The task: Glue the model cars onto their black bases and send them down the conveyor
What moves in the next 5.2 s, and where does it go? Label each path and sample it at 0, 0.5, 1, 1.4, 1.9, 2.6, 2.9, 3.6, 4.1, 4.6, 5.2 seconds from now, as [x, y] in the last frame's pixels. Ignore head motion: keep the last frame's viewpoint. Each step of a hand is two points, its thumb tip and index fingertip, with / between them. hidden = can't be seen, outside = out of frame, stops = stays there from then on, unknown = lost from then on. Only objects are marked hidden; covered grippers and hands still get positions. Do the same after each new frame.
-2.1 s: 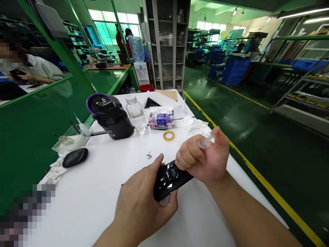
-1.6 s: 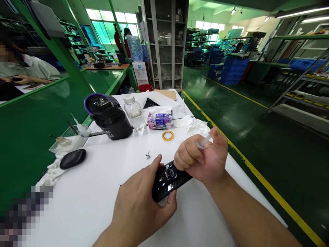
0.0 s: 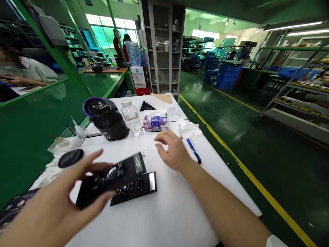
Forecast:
tiny model car part: hidden hidden [141, 152] [141, 162] [140, 167] [141, 173] [142, 172] [141, 171] [142, 170] [141, 171] [140, 172]
right hand: [159, 145]/[156, 141] [141, 156]/[143, 153] [140, 155]/[143, 155] [141, 162]/[144, 163] [142, 165]/[142, 163] [147, 174]/[144, 176] [146, 173]/[144, 177] [146, 174]/[144, 180] [142, 173]/[143, 176] stops

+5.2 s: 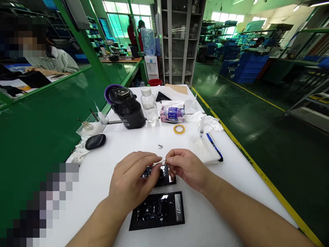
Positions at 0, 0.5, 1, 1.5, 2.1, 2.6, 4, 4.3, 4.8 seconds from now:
model car on black base: [157, 210] [157, 210] [157, 210] [119, 233] [86, 241] [87, 240] [87, 244] [89, 241] [89, 242]
tiny model car part: [163, 161] [164, 163] [139, 161] hidden hidden hidden hidden hidden hidden
left hand: [157, 164]/[160, 162] [158, 166]/[162, 164] [138, 162]/[140, 161] unknown
right hand: [166, 162]/[167, 165] [166, 163]/[167, 166] [171, 191]/[168, 183] [150, 246]/[143, 225] outside/[99, 236] outside/[93, 237] outside/[96, 241] stops

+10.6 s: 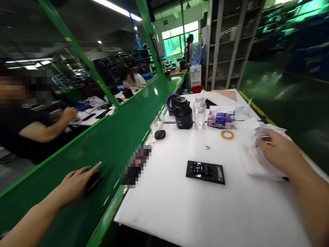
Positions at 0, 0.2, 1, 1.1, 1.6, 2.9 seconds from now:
clear glue syringe: [259, 137] [263, 136] [280, 130] [310, 122] [305, 139] [290, 147]
model car on black base: [93, 183] [113, 169] hidden hidden hidden hidden
model car on black base: hidden hidden [235, 153] [248, 153] [243, 153] [243, 156]
right hand: [259, 140]/[259, 131] [253, 140]/[248, 129] [267, 128]/[264, 119] [291, 123]/[278, 114] outside/[302, 161] [304, 139]/[279, 166]

